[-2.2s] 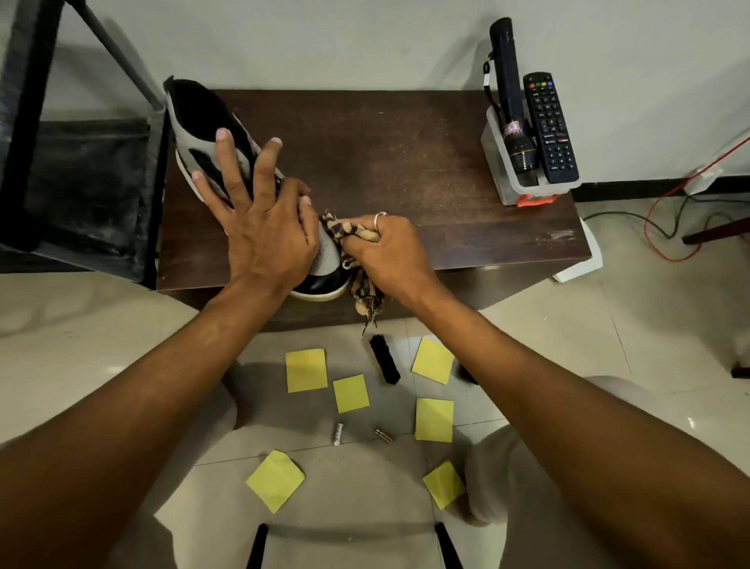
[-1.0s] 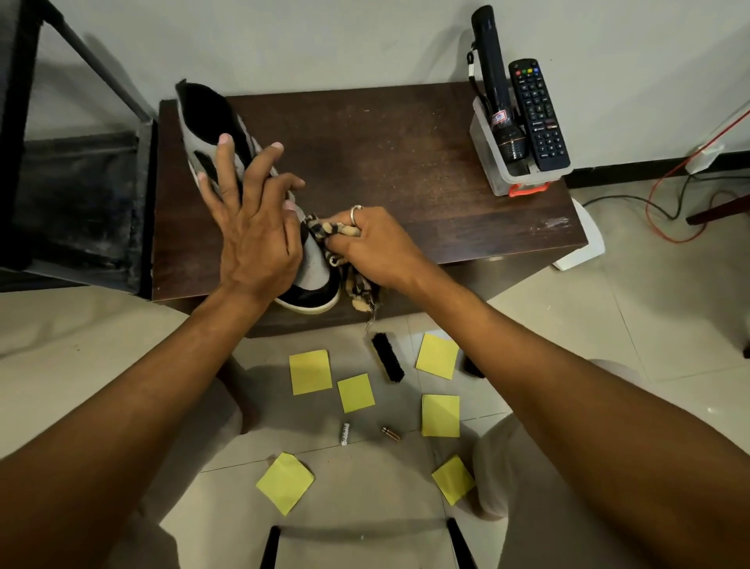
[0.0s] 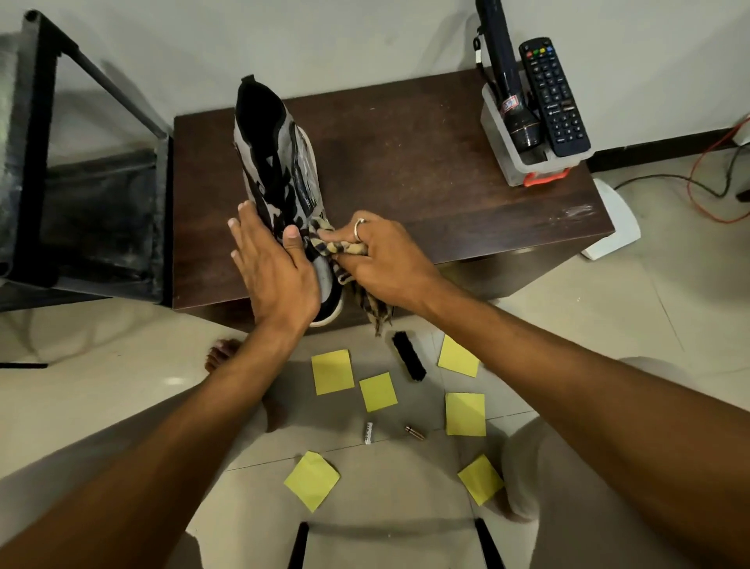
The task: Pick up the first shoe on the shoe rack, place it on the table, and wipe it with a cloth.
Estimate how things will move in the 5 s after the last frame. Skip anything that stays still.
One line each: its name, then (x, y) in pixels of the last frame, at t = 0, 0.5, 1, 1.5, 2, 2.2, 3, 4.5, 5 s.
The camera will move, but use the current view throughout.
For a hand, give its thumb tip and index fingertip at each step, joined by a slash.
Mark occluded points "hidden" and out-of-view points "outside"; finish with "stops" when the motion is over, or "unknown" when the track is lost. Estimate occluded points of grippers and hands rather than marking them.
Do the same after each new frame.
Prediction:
gray and black sneaker with triangle heel logo: (288, 202) (286, 201) (289, 198) (302, 191) (317, 198) (319, 198) (321, 199) (337, 208) (336, 211)
beige and black checkered cloth: (343, 260) (332, 244) (346, 244) (367, 220) (363, 248) (359, 211) (348, 206) (362, 195) (347, 165)
left hand: (286, 224)/(246, 205) (285, 226)/(246, 204) (288, 223)/(249, 200) (316, 200)/(283, 182) (316, 222)/(287, 179) (319, 224)/(286, 177) (320, 227)/(292, 180) (313, 151)/(310, 141) (315, 153)/(322, 145)
right hand: (339, 252)/(319, 232) (335, 239)/(314, 222) (339, 225)/(329, 204) (363, 196)/(351, 176) (360, 240)/(332, 231) (359, 198)/(340, 175) (347, 192)/(335, 177) (362, 193)/(351, 170) (361, 176)/(348, 144)

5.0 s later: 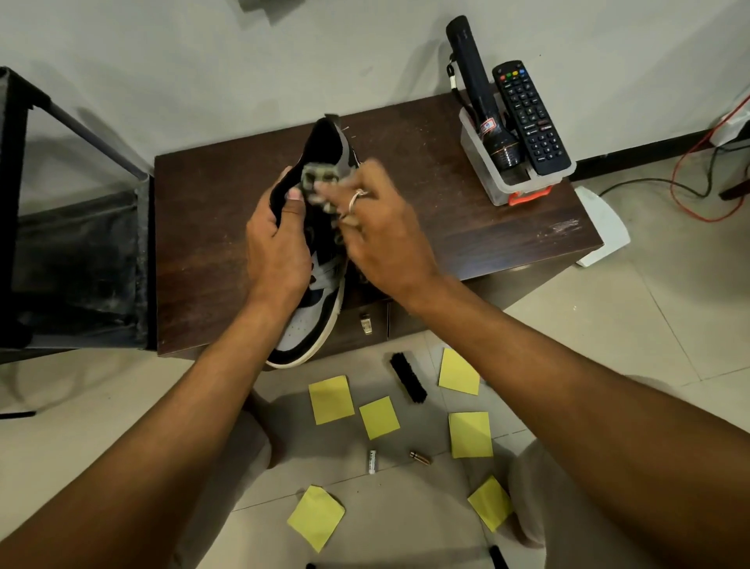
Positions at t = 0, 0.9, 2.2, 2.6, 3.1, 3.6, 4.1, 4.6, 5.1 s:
beige and black checkered cloth: (328, 197) (338, 238) (360, 267) (376, 205) (377, 261) (355, 234) (351, 213) (367, 222) (375, 200)
left hand: (294, 188)/(302, 178) (293, 192)/(295, 175) (292, 186)/(300, 176) (303, 184)/(305, 176) (328, 202)/(308, 177) (323, 203)/(309, 175) (319, 201)/(311, 178) (320, 202)/(312, 182) (310, 199)/(312, 170)
right hand: (343, 208)/(327, 176) (337, 242)/(333, 242) (352, 252)/(339, 248) (374, 190)/(376, 164) (372, 245)/(368, 250) (350, 232)/(346, 226) (358, 215)/(351, 197) (365, 213)/(358, 197) (374, 178)/(376, 145)

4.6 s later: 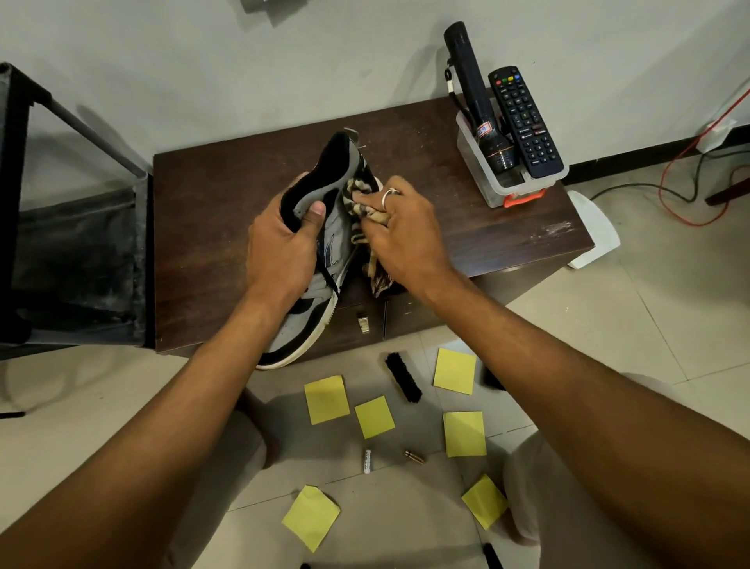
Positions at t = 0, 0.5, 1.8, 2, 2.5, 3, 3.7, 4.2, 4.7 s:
gray and black sneaker with triangle heel logo: (323, 249) (315, 240) (325, 237) (317, 243) (312, 242) (309, 241) (312, 238) (274, 225) (270, 228)
beige and black checkered cloth: (366, 223) (373, 201) (375, 243) (356, 217) (358, 230) (353, 210) (367, 219) (377, 229) (372, 257)
left hand: (320, 203)/(312, 183) (310, 199)/(312, 172) (330, 188)/(320, 136) (321, 184)/(316, 133) (305, 181)/(311, 137) (307, 183)/(315, 138) (304, 187)/(322, 146) (270, 190)/(323, 157) (321, 212)/(330, 155)
right hand: (364, 215)/(357, 199) (374, 181)/(375, 149) (375, 240)/(380, 244) (358, 225)/(353, 210) (353, 223)/(349, 211) (357, 218)/(352, 187) (367, 210)/(364, 184) (377, 207)/(375, 172) (365, 234)/(365, 242)

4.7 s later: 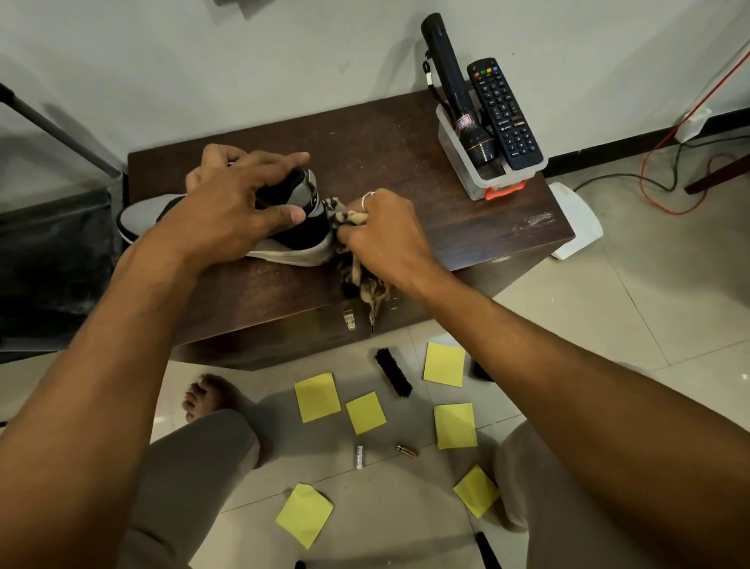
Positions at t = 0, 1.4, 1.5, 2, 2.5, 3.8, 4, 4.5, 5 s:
gray and black sneaker with triangle heel logo: (248, 225) (235, 226) (236, 225) (245, 224) (227, 221) (253, 216) (253, 220) (262, 214) (270, 213)
beige and black checkered cloth: (354, 252) (327, 245) (334, 254) (339, 254) (332, 245) (325, 265) (337, 246) (315, 267) (309, 253)
left hand: (300, 208)/(307, 149) (300, 209)/(303, 153) (300, 210)/(303, 153) (298, 215)/(300, 157) (308, 162)/(254, 155) (278, 187)/(279, 166) (293, 186)/(282, 162) (272, 221)/(281, 167) (267, 229)/(283, 168)
right hand: (346, 229)/(347, 238) (326, 215)/(321, 204) (329, 230)/(322, 224) (333, 242)/(325, 230) (329, 227)/(317, 202) (328, 248)/(324, 255) (337, 221)/(325, 218) (308, 259)/(299, 231) (305, 250)/(294, 214)

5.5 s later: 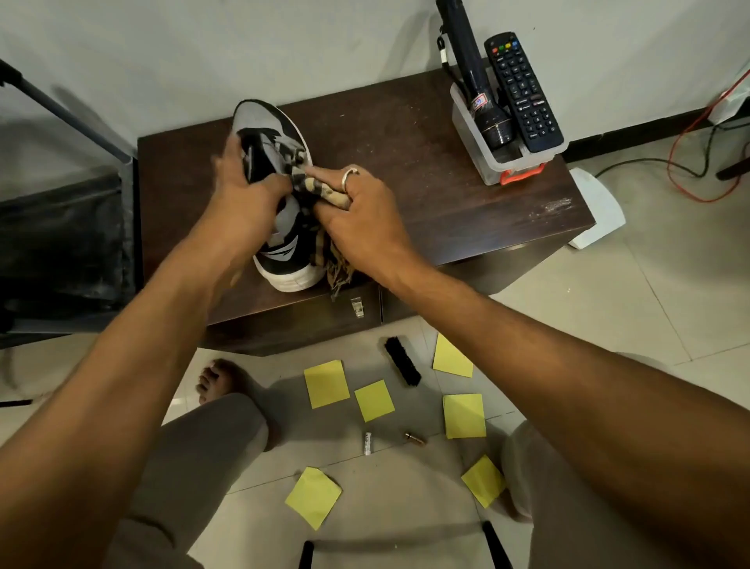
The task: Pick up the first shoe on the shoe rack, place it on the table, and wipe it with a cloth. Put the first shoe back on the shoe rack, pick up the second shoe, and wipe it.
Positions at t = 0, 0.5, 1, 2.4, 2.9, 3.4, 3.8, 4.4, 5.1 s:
gray and black sneaker with triangle heel logo: (279, 196) (283, 196) (284, 195) (283, 197) (283, 194) (281, 209) (215, 247) outside outside
beige and black checkered cloth: (325, 217) (326, 205) (336, 228) (335, 260) (333, 269) (390, 329) (359, 446) (26, 511) (13, 452)
left hand: (293, 178)/(242, 127) (272, 150)/(259, 141) (270, 153)/(266, 149) (261, 148)/(259, 151) (259, 144)/(256, 154) (238, 229)/(241, 225) (43, 329)/(78, 342) outside outside
right hand: (322, 201)/(307, 163) (328, 195)/(308, 166) (344, 206)/(317, 208) (330, 231)/(317, 245) (333, 241)/(323, 255) (392, 296)/(365, 289) (325, 398)/(318, 375) outside outside

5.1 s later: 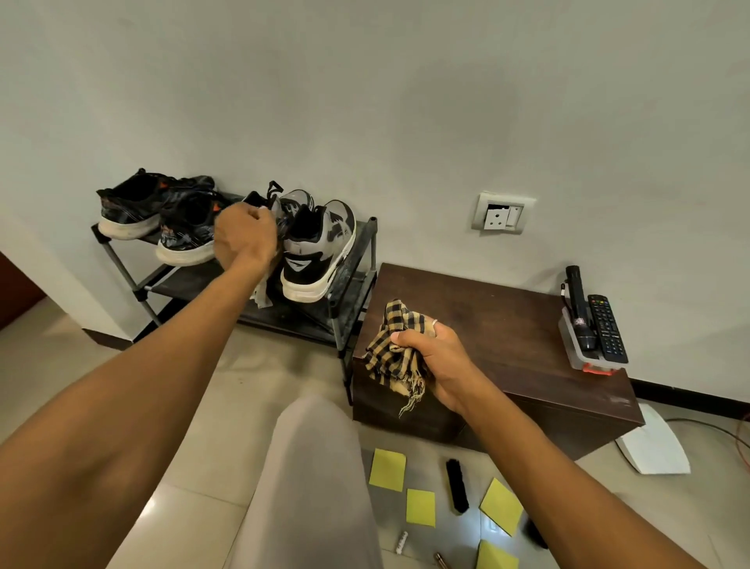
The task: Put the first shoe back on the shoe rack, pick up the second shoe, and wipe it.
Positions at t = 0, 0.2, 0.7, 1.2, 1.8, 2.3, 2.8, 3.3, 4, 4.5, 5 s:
beige and black checkered cloth: (396, 352) (394, 356) (402, 346) (434, 338) (513, 373) (478, 340) (493, 335) (462, 352) (477, 335) (473, 334) (495, 331)
gray and black sneaker with white lettering: (281, 215) (281, 215) (255, 232) (329, 195) (459, 323) (459, 330) (459, 338) (456, 339) (453, 342) (457, 350) (467, 348)
left hand: (261, 210)/(266, 228) (267, 237)/(244, 217) (230, 211)/(219, 207) (307, 165)/(292, 164) (446, 328)/(439, 331) (458, 321)/(436, 302) (469, 308)/(464, 299) (457, 307)/(455, 300) (457, 306)/(464, 304) (464, 303)/(472, 308) (470, 303)/(477, 307)
right hand: (391, 342)/(393, 327) (389, 347)/(393, 328) (396, 336)/(401, 313) (430, 330)/(441, 294) (508, 354)/(508, 333) (474, 347)/(465, 327) (494, 340)/(487, 328) (465, 357)/(458, 347) (479, 340)/(472, 327) (467, 337)/(465, 330) (488, 330)/(485, 323)

